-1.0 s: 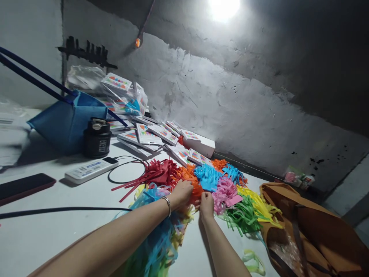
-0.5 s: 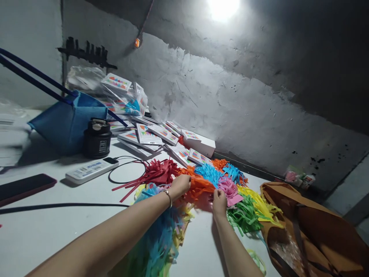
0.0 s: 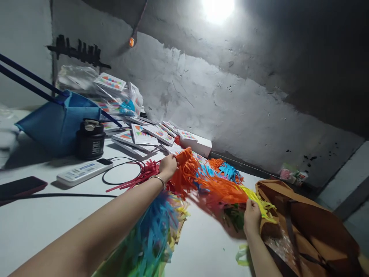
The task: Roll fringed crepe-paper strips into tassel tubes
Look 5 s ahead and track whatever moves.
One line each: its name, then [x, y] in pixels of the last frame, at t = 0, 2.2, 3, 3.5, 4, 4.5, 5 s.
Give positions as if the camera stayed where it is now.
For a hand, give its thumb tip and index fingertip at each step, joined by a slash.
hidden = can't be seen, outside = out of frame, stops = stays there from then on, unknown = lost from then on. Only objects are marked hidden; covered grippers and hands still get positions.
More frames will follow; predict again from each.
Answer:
orange fringed crepe-paper sheet: [222, 192] outside outside outside outside outside outside
bunch of orange fringed paper: [184, 170] [192, 186] stops
right hand: [248, 195]/[246, 197] outside outside outside outside outside outside

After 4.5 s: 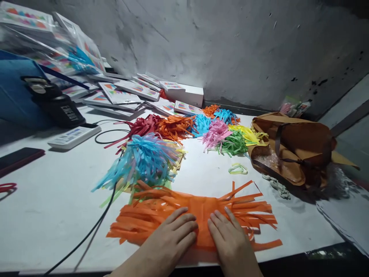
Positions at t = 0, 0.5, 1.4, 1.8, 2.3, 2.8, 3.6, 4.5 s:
left hand: [193, 236]/[200, 240] [190, 201]/[192, 210] [196, 215]/[198, 219] [186, 213]/[186, 220] [189, 204]/[187, 208] [192, 216]/[188, 224] [191, 213]/[191, 218] [191, 212]/[191, 219]
right hand: [216, 234]/[204, 225] [219, 210]/[218, 218] [206, 220]/[198, 214] [214, 223]/[209, 227] [208, 216]/[203, 226] [209, 222]/[203, 232] [208, 221]/[201, 229] [217, 218]/[213, 223]

